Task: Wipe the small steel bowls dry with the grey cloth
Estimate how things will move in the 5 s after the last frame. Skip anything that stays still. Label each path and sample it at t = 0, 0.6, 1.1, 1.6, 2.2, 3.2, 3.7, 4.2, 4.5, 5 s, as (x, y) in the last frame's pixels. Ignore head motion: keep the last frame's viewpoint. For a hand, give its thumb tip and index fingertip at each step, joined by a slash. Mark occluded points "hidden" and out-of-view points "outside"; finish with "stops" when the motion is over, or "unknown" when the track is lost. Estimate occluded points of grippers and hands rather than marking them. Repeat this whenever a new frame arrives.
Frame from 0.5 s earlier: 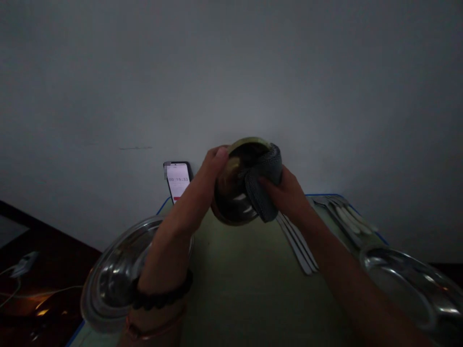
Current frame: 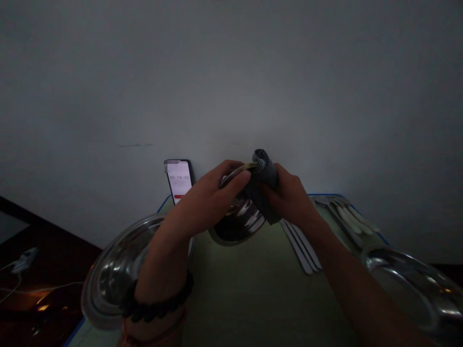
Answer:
small steel bowl: (239, 204) (244, 195) (258, 155) (252, 173) (252, 181) (254, 183) stops
grey cloth: (265, 182) (268, 175) (270, 172) (280, 167) stops
left hand: (251, 173)/(253, 169) (244, 163)/(249, 157) (259, 163)/(236, 132) (247, 159)/(250, 144) (251, 161)/(253, 150) (248, 157)/(255, 149) (250, 157)/(260, 151) stops
right hand: (260, 183)/(262, 176) (262, 172)/(267, 169) (262, 171)/(265, 161) (277, 169)/(279, 155) stops

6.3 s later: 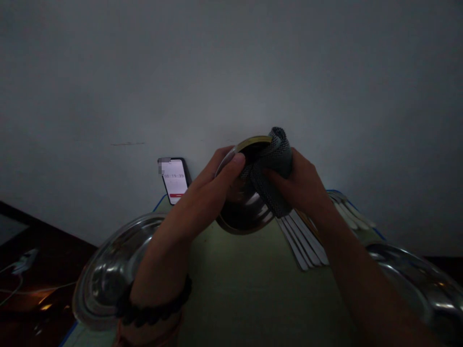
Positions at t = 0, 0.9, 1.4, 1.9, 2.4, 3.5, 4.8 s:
small steel bowl: (247, 185) (247, 186) (247, 186) (245, 184) (260, 146) (247, 150) (231, 135)
grey cloth: (273, 169) (273, 169) (273, 169) (273, 166) (269, 165) (290, 142) (272, 159)
left hand: (242, 155)/(252, 148) (242, 156)/(251, 150) (244, 157)/(252, 150) (239, 151)/(251, 146) (249, 171)/(228, 141) (212, 145)/(220, 106) (196, 149)/(178, 108)
right hand: (268, 170)/(271, 155) (268, 170)/(271, 155) (267, 170)/(271, 156) (265, 160)/(272, 154) (259, 164)/(260, 161) (275, 145)/(275, 152) (260, 157)/(259, 156)

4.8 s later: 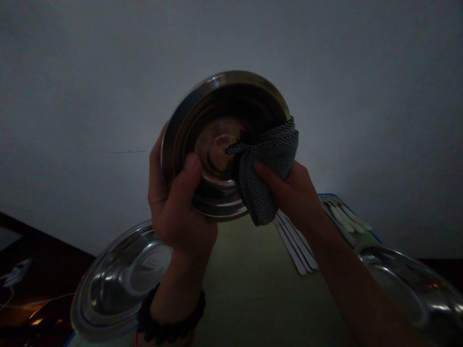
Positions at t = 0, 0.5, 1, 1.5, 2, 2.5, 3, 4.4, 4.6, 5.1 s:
small steel bowl: (227, 146) (227, 145) (227, 145) (227, 145) (227, 144) (228, 146) (229, 148) (250, 202) stops
left hand: (195, 160)/(179, 125) (197, 165)/(180, 125) (196, 163)/(180, 121) (195, 163)/(175, 123) (194, 162)/(181, 125) (196, 163)/(194, 126) (200, 159)/(199, 132) (253, 169)/(249, 155) (254, 171)/(252, 158) (258, 173)/(259, 163)
right hand: (256, 165)/(256, 163) (255, 165)/(256, 163) (254, 166)/(255, 164) (254, 165)/(255, 164) (255, 165)/(255, 164) (254, 167)/(256, 164) (253, 168)/(255, 163) (265, 179)/(265, 174) stops

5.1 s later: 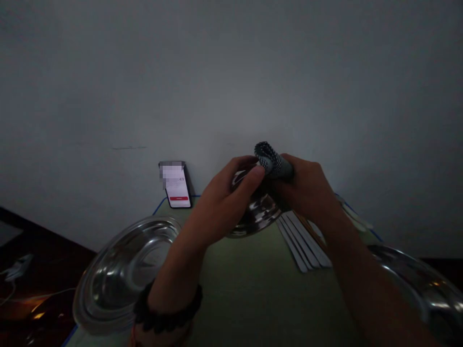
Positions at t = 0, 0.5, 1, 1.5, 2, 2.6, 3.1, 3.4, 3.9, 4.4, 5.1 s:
small steel bowl: (253, 202) (253, 205) (253, 206) (253, 205) (253, 205) (253, 206) (255, 200) (239, 152) (240, 175) stops
left hand: (262, 169)/(262, 160) (264, 170)/(264, 167) (265, 172)/(265, 168) (265, 173)/(265, 168) (265, 174)/(265, 169) (265, 174)/(265, 169) (255, 166)/(257, 162) (188, 154)/(200, 142) (212, 152)/(225, 142) (226, 157)/(232, 147) (224, 157)/(231, 149)
right hand: (268, 178)/(267, 172) (267, 179)/(268, 176) (266, 180)/(266, 176) (266, 181)/(266, 177) (266, 181)/(265, 177) (266, 181)/(265, 177) (262, 172)/(267, 167) (263, 162)/(257, 165) (265, 168)/(264, 162) (267, 168)/(267, 166) (268, 167)/(267, 167)

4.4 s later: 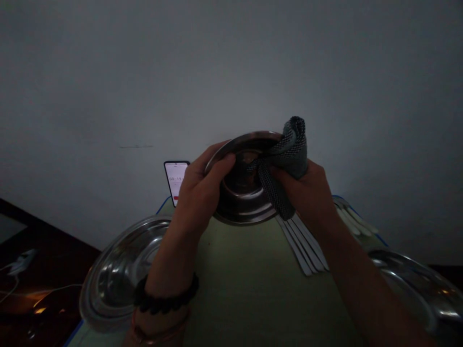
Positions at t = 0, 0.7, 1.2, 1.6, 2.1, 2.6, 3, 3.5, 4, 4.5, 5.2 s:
small steel bowl: (246, 177) (246, 178) (245, 179) (245, 178) (245, 212) (245, 234) (243, 239) (235, 189) (234, 179) (241, 199) (241, 200)
grey cloth: (284, 162) (283, 161) (283, 162) (282, 161) (262, 179) (259, 193) (262, 203) (264, 180) (264, 181) stops
left hand: (234, 157)/(240, 147) (232, 157)/(239, 149) (233, 157)/(239, 149) (234, 156)/(240, 149) (248, 180)/(247, 181) (252, 193)/(248, 200) (251, 194)/(247, 202) (226, 159)/(223, 179) (224, 166)/(223, 169) (238, 184)/(234, 198) (237, 186)/(232, 202)
right hand: (273, 169)/(273, 167) (274, 168)/(274, 168) (273, 168)/(273, 168) (273, 168)/(273, 168) (258, 186)/(259, 186) (250, 196)/(254, 194) (250, 208)/(250, 198) (257, 173)/(256, 178) (256, 182)/(256, 176) (263, 183)/(260, 181) (263, 184)/(259, 181)

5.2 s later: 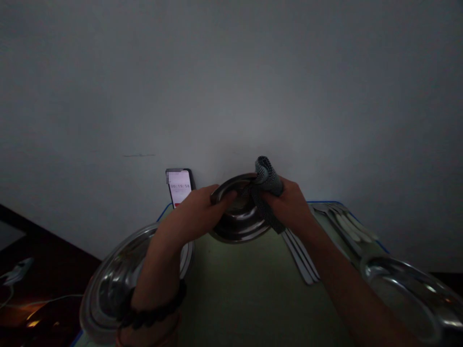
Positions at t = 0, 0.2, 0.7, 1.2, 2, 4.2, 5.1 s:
small steel bowl: (241, 207) (240, 209) (240, 209) (239, 219) (250, 183) (240, 236) (240, 233)
grey cloth: (268, 189) (267, 189) (266, 191) (259, 192) (258, 205) (261, 229) (260, 227)
left hand: (238, 194)/(232, 209) (238, 195)/(233, 210) (238, 195)/(233, 209) (232, 203)/(231, 213) (233, 188)/(233, 178) unknown
right hand: (263, 192)/(259, 188) (262, 192)/(258, 189) (262, 193)/(258, 190) (255, 196)/(256, 194) (260, 194)/(257, 191) (256, 218)/(254, 220) (257, 222)/(260, 212)

